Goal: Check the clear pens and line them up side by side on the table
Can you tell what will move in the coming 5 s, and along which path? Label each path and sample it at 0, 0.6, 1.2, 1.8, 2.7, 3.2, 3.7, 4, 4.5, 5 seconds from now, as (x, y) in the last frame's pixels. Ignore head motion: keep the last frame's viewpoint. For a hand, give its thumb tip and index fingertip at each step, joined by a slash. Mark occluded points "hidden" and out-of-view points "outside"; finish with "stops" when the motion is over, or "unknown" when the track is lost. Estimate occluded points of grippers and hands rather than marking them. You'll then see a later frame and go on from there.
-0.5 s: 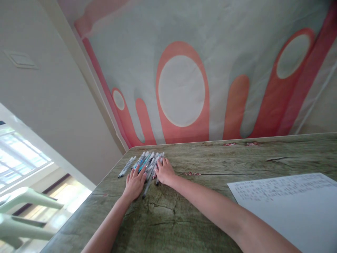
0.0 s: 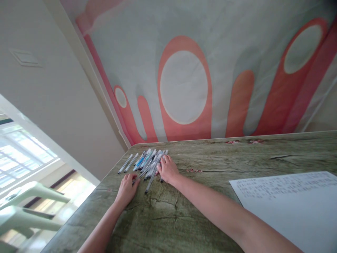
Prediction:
bunch of pens: (149, 162) (150, 162) (148, 159) (150, 158) (150, 159) (149, 159) (144, 159) (142, 159) (141, 160) (150, 157)
clear pen: hidden hidden hidden hidden hidden hidden hidden hidden (174, 179) (186, 181)
clear pen cap: hidden hidden hidden hidden hidden hidden hidden hidden (174, 167) (179, 172)
left hand: (139, 179)/(138, 177) (150, 162)/(146, 159) (163, 166)/(162, 157) (157, 171)/(156, 161) (143, 156)/(138, 152) unknown
right hand: (158, 166)/(162, 159) (159, 164)/(163, 156) (165, 161)/(163, 158) (164, 163)/(162, 160) (160, 165)/(161, 160) (157, 168)/(158, 159) (158, 169)/(158, 165) (158, 170)/(160, 166) (169, 190)/(171, 185) (191, 192)/(188, 182)

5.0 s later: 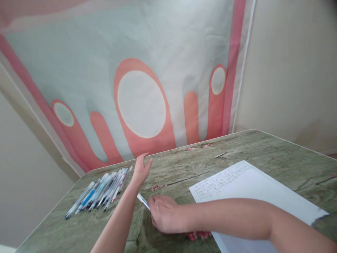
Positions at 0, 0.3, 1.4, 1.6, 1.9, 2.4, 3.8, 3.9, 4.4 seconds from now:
clear pen: (148, 207) (171, 188) (192, 188) (192, 189) (190, 190) (190, 190) (191, 189) (191, 188) (196, 177)
clear pen cap: (141, 198) (163, 180) hidden hidden hidden hidden (202, 146) stops
left hand: (151, 160)/(149, 154) (165, 158)/(163, 154) (195, 172)/(196, 176) (193, 171)/(194, 175) (193, 169)/(196, 176) (195, 170)/(198, 173) (195, 172)/(194, 175) (195, 171)/(194, 174) (198, 162)/(198, 163)
right hand: (154, 220)/(151, 208) (177, 193)/(175, 193) (191, 165)/(190, 171) (190, 166)/(190, 173) (192, 164)/(192, 172) (193, 163)/(191, 169) (204, 149)/(201, 145) stops

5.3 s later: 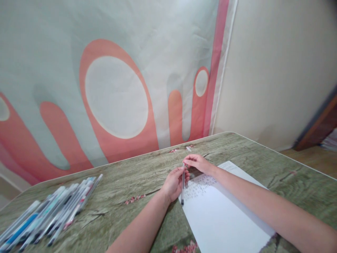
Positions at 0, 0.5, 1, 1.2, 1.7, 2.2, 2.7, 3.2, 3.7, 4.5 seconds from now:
clear pen: (183, 183) (183, 180) (182, 180) (182, 180) (182, 180) (182, 181) (182, 180) (182, 180) (178, 171) (173, 165)
left hand: (184, 167)/(185, 168) (184, 168)/(187, 169) (185, 168)/(186, 170) (185, 168)/(186, 170) (184, 168)/(186, 172) (184, 168)/(186, 173) (185, 168)/(186, 173) (184, 168)/(185, 170) (173, 164)/(175, 164) (171, 163)/(168, 161)
right hand: (186, 162)/(184, 163) (187, 161)/(187, 164) (187, 160)/(188, 163) (187, 160)/(188, 163) (188, 155)/(188, 159) (191, 147)/(190, 149) (190, 149)/(189, 150) (190, 148)/(189, 149) (186, 147)/(185, 153) (185, 167)/(185, 176)

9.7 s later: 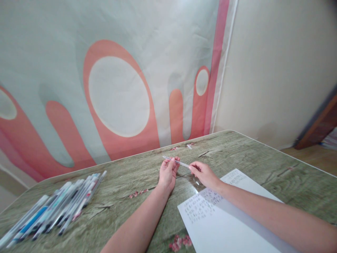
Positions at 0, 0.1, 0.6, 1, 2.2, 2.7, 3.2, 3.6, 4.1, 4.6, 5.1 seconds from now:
clear pen: (176, 162) (176, 162) (176, 161) (165, 161) (167, 161) (168, 161) (168, 161) (169, 162) (168, 161) (169, 161) (174, 160)
black ink refill: hidden hidden hidden (187, 163) (198, 152) (198, 152) (195, 150) (193, 149) (194, 150) (195, 151) (196, 152)
left hand: (174, 160)/(172, 160) (174, 160)/(172, 160) (174, 160)/(171, 160) (164, 159)/(161, 160) (166, 159)/(165, 158) (166, 158)/(165, 158) (166, 158)/(165, 158) (166, 159)/(165, 158) (167, 158)/(166, 158) (167, 157)/(167, 158) (175, 159)/(175, 157)
right hand: (190, 168)/(189, 170) (190, 168)/(189, 170) (191, 169)/(190, 172) (199, 165)/(200, 167) (206, 157)/(206, 159) (205, 158)/(205, 159) (198, 151)/(194, 148) (191, 151)/(190, 149) (190, 149)/(191, 150) (189, 149)/(190, 150) (180, 169)/(180, 169)

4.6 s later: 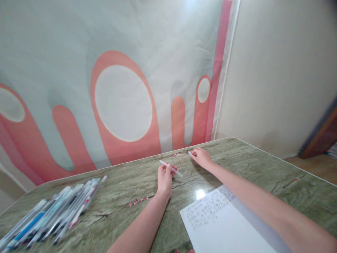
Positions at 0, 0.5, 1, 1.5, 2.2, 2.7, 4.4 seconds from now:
clear pen: (171, 168) (176, 167) (198, 154) (198, 157) stops
left hand: (169, 164)/(168, 164) (177, 166)/(177, 163) (171, 163)/(172, 164) (173, 165)/(173, 164) (175, 166)/(175, 167) (127, 180)/(129, 177) unknown
right hand: (191, 156)/(192, 157) (182, 177)/(182, 177) (201, 159)/(200, 158) (202, 160)/(202, 161) (203, 159)/(203, 160) (205, 157)/(205, 157) (206, 155)/(205, 156)

